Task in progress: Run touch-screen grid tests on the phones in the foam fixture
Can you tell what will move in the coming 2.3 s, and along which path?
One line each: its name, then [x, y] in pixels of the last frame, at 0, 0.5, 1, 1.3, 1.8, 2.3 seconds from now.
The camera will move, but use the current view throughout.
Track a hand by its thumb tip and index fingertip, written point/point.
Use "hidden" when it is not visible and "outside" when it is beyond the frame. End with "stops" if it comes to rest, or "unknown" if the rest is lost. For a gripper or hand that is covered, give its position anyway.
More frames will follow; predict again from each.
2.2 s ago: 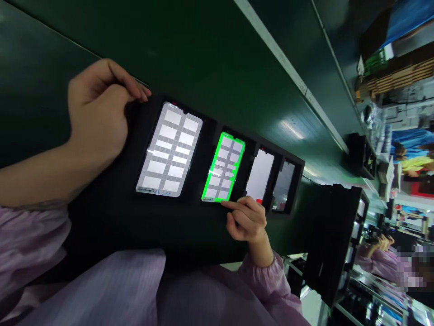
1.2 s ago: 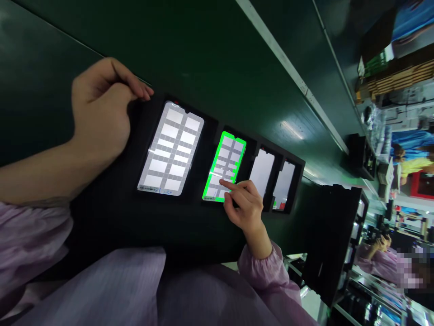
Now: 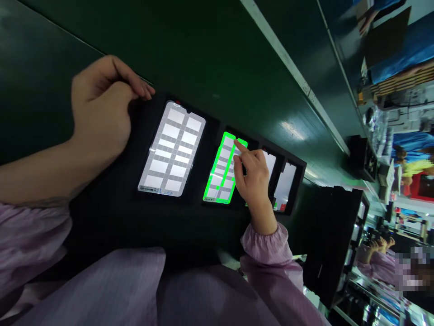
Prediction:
right hand: [235, 156]/[229, 166] [229, 181]/[229, 200] [224, 185]/[224, 202] [228, 182]/[226, 199] [242, 182]/[238, 198] [224, 174]/[222, 189]

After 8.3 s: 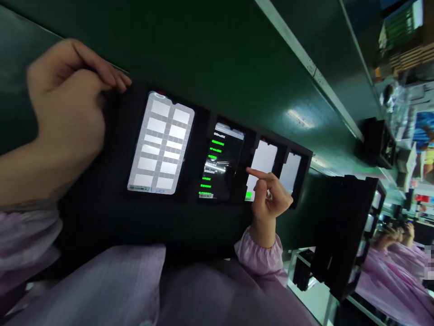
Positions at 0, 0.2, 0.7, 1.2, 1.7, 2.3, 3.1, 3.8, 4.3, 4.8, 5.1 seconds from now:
black foam tray with four lit phones: [225, 161] [225, 161] [225, 161] [225, 161] [225, 161] [225, 157] [162, 147] [121, 138] [74, 132] stops
right hand: [261, 178]/[253, 194] [267, 178]/[257, 194] [234, 196]/[221, 200] [227, 201]/[218, 211] [221, 197]/[221, 212] [187, 181]/[185, 195] [50, 105]/[69, 126] outside/[9, 72] outside outside outside

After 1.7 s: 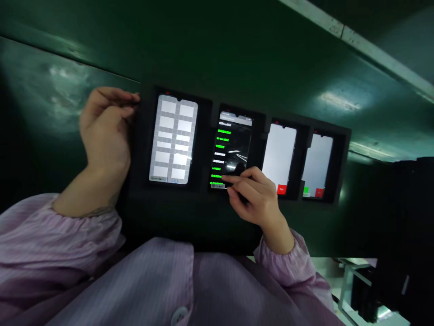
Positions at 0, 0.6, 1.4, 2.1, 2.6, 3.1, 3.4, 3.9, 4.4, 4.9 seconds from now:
black foam tray with four lit phones: [241, 150] [236, 149] [179, 143] [154, 138] [131, 136] stops
left hand: [132, 117]/[122, 98] [115, 113]/[111, 96] [29, 92]/[34, 80] [17, 90]/[29, 81] [14, 90]/[31, 82] [21, 93]/[34, 85] [25, 94]/[37, 87] [32, 95]/[40, 90] [40, 97]/[48, 92] [47, 99]/[54, 94]
right hand: [228, 184]/[229, 199] [192, 168]/[192, 182] [95, 117]/[109, 132] [64, 88]/[76, 101] [29, 91]/[54, 105] [43, 167]/[61, 175] [48, 191]/[70, 198] [46, 193]/[75, 206] [89, 191]/[106, 207] [97, 171]/[99, 188]

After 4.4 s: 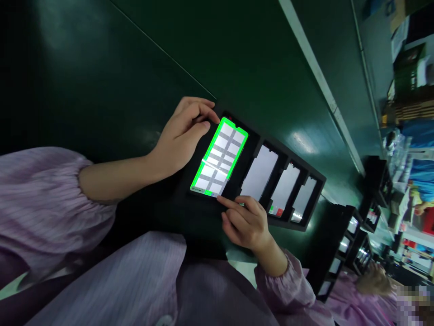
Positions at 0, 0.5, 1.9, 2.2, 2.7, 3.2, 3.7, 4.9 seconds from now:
right hand: [223, 209]/[225, 222] [230, 194]/[227, 207] [209, 205]/[212, 219] [214, 191]/[213, 204] [230, 153]/[221, 152] [232, 144]/[225, 151] [221, 149]/[216, 159] [233, 160]/[233, 181]

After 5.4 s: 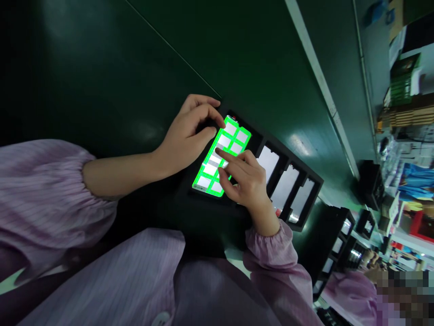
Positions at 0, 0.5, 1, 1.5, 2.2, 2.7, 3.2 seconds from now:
right hand: [219, 165]/[221, 180] [237, 172]/[239, 191] [220, 176]/[222, 192] [226, 176]/[228, 194] [222, 179]/[225, 196] [217, 161]/[216, 174] [208, 179]/[211, 194]

